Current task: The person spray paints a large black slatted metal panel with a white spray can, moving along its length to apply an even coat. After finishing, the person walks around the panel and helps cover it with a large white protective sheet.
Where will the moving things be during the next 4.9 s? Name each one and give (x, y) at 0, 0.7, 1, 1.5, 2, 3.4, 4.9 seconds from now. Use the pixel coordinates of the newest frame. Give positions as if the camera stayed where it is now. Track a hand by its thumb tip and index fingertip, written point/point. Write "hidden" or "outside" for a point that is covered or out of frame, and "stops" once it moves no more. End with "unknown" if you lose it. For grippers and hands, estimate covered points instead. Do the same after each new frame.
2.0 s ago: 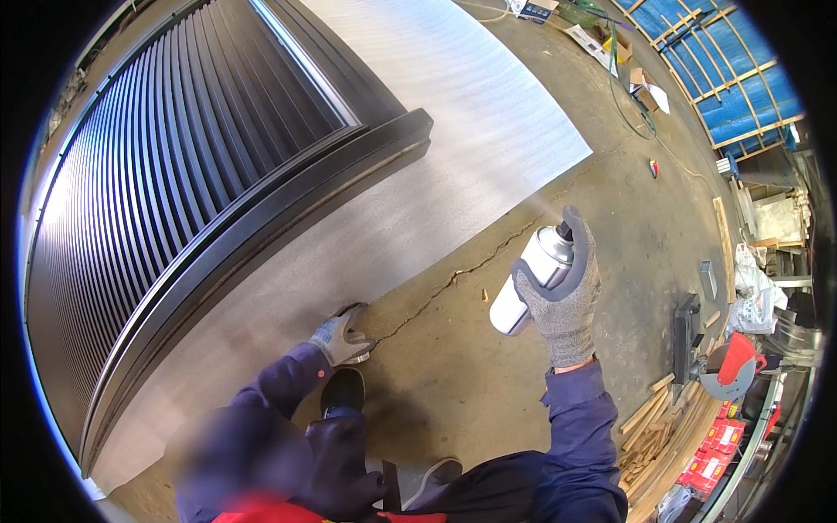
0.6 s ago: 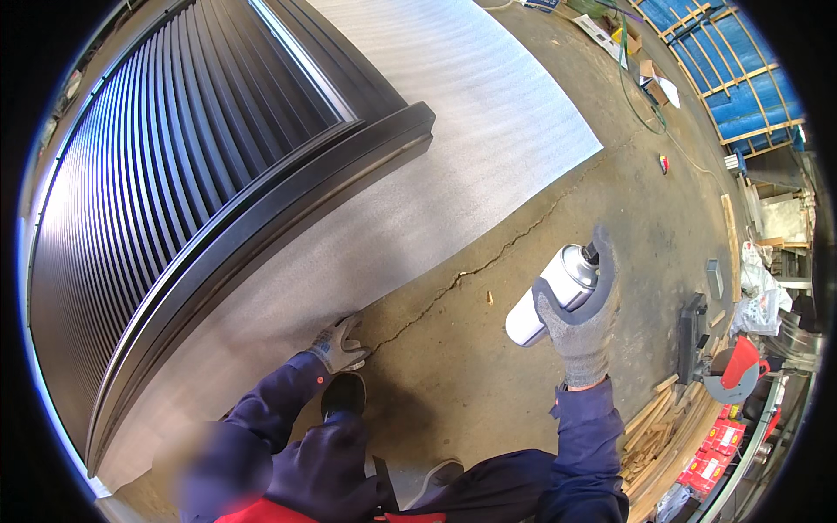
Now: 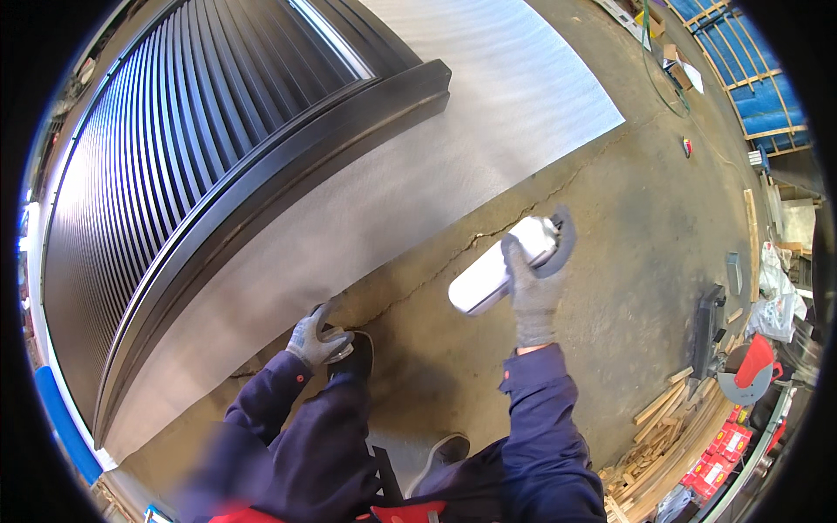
white spray can: (502, 267) (491, 260) (440, 334) (500, 243) (468, 331) (331, 350) (325, 369)
clear plastic spray can cap: (337, 346) (296, 387) (268, 427) outside (401, 471) (388, 498) outside
left hand: (349, 339)/(337, 303) (282, 368)/(276, 352) (245, 412)/(251, 404) outside/(128, 461) (416, 467)/(421, 413) (407, 507)/(441, 447) outside
right hand: (507, 238)/(559, 209) (502, 224)/(554, 195) (442, 305)/(496, 253) (513, 203)/(567, 182) (479, 301)/(547, 267) (318, 331)/(362, 281) (290, 373)/(296, 325)

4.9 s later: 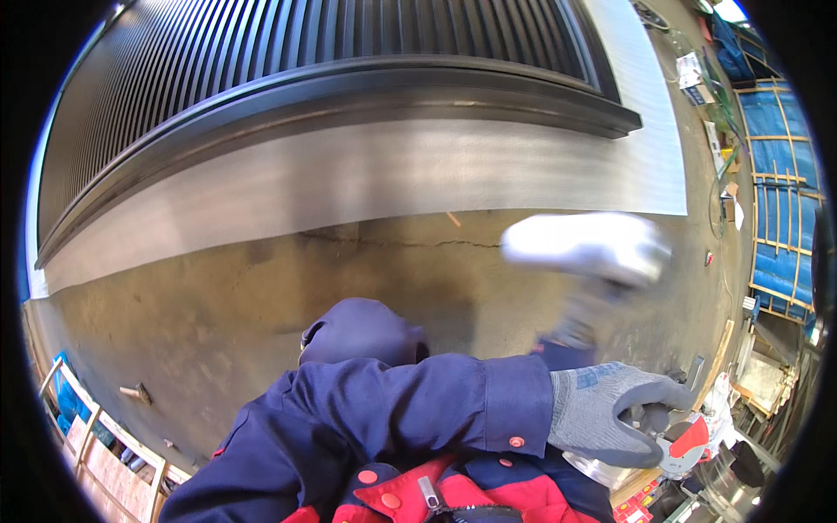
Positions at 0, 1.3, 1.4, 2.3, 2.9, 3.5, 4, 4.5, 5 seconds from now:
white spray can: (582, 246) (533, 225) (531, 224) (590, 236) (606, 225) (606, 213) (614, 228) (593, 223) (557, 231)
clear plastic spray can cap: (604, 455) (572, 485) (574, 485) (582, 480) (583, 474) (582, 462) (588, 461) (583, 470) (580, 493)
left hand: (643, 463)/(680, 404) (603, 496)/(637, 423) (612, 475)/(643, 431) (610, 480)/(655, 421) (611, 484)/(644, 412) (610, 461)/(634, 403) (611, 467)/(648, 395) (608, 473)/(648, 411) (610, 493)/(649, 431)
right hand: (520, 240)/(566, 206) (514, 219)/(558, 170) (514, 213)/(558, 168) (574, 220)/(636, 192) (604, 204)/(642, 184) (604, 192)/(642, 174) (611, 207)/(652, 186) (591, 201)/(635, 178) (552, 211)/(599, 181)

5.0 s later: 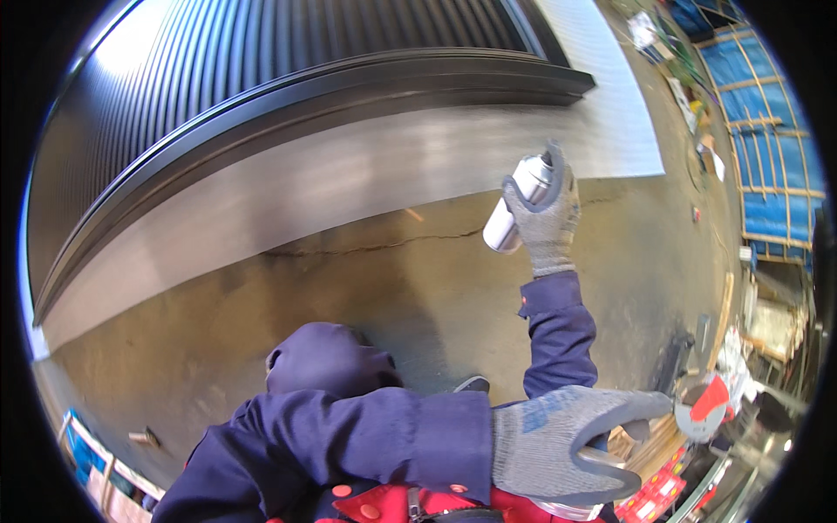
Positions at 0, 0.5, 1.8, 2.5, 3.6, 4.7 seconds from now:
white spray can: (517, 204) (393, 196) (377, 230) (456, 227) (347, 246) (420, 236)
clear plastic spray can cap: (582, 486) hidden hidden hidden (566, 515) (568, 505)
left hand: (617, 483)/(655, 405) (606, 521)/(674, 423) outside/(651, 448) outside/(641, 452) outside/(636, 444) (560, 511)/(616, 425)
right hand: (508, 184)/(551, 143) (371, 189)/(391, 125) (358, 219)/(392, 160) (451, 207)/(498, 175) (330, 240)/(350, 183) (406, 222)/(449, 177)

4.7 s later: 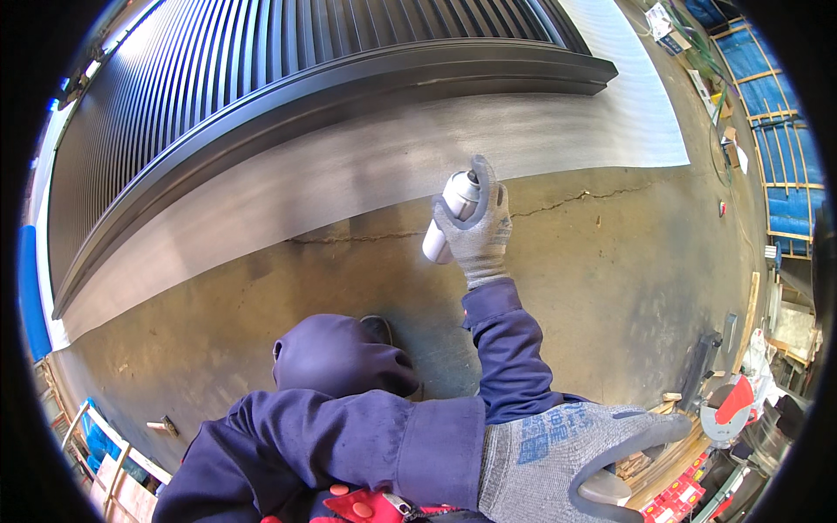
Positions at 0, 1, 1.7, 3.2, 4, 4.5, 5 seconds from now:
white spray can: (450, 217) (446, 231) (531, 221) hidden (337, 211) (223, 270) (264, 266)
clear plastic spray can cap: (603, 494) (618, 466) (627, 463) hidden (185, 432) (174, 452) (176, 457)
left hand: (595, 500)/(655, 404) (641, 492)/(681, 390) (632, 476)/(675, 379) outside/(266, 489) (202, 446)/(187, 399) (193, 465)/(173, 423) (196, 469)/(176, 430)
right hand: (436, 204)/(478, 158) (430, 222)/(476, 175) (531, 200)/(580, 183) unknown

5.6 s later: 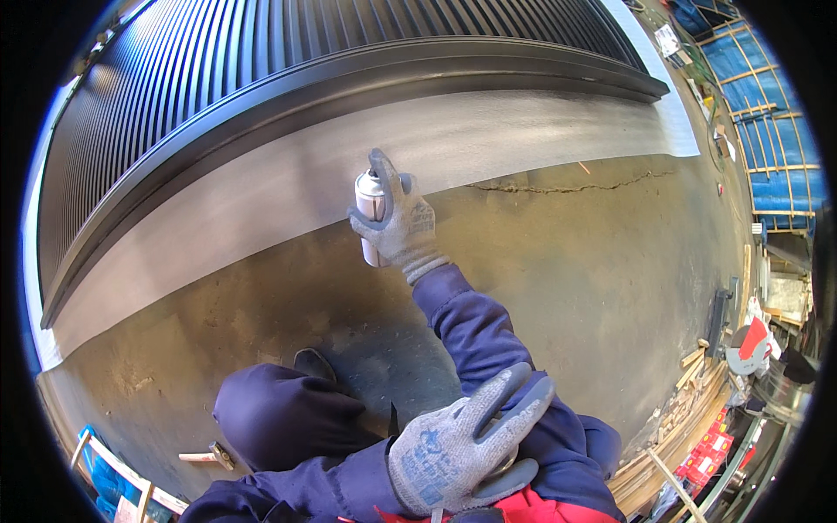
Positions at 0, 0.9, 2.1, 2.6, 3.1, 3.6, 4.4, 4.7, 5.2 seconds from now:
white spray can: (371, 217) (480, 192) (374, 206) (289, 216) (282, 213) (500, 167) (586, 186) (538, 183) (516, 172)
clear plastic spray can cap: hidden hidden hidden hidden hidden hidden (464, 425) (477, 430) (470, 443)
left hand: (530, 463)/(551, 386) (518, 471)/(538, 393) (472, 501)/(497, 432) (448, 508)/(458, 443) (425, 512)/(426, 448) (443, 506)/(451, 446) (490, 437)/(488, 350) (499, 443)/(503, 360) (495, 451)/(507, 370)
right hand: (352, 216)/(375, 152) (474, 175)/(526, 142) (371, 196)/(409, 146) (279, 214)/(297, 152) (274, 213)/(274, 151) (494, 137)/(550, 98) (594, 172)/(649, 147) (527, 164)/(578, 129) (508, 155)/(548, 122)

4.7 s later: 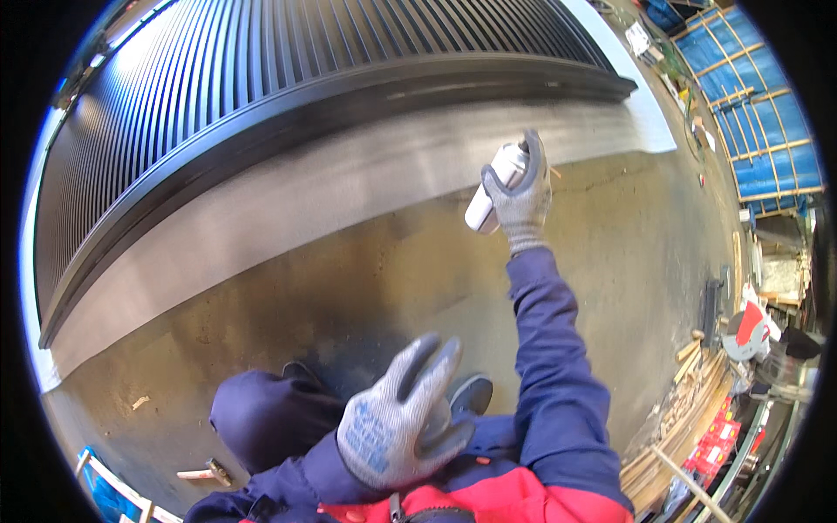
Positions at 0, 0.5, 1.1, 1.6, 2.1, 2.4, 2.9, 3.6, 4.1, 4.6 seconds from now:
white spray can: (496, 188) (479, 181) (461, 188) (511, 175) (362, 215) (407, 188) (459, 202) (311, 280) (449, 196) (550, 183)
clear plastic spray can cap: (435, 421) (428, 433) (443, 439) (441, 449) (441, 456) (415, 467) (430, 464) (431, 464) (435, 458) (452, 445)
left hand: (461, 436)/(454, 352) (458, 443)/(457, 361) (468, 448)/(471, 366) (466, 457)/(469, 378) (467, 469)/(467, 385) (447, 479)/(440, 393) (457, 479)/(458, 396) (456, 475)/(458, 393) (459, 466)/(463, 389) (473, 451)/(480, 376)
right hand: (484, 171)/(531, 132) (470, 165)/(506, 130) (451, 173)/(490, 133) (502, 153)/(544, 124) (346, 208)/(371, 149) (397, 175)/(434, 129) (460, 177)/(510, 148) (297, 275)/(315, 215) (445, 181)/(493, 153) (555, 163)/(596, 157)

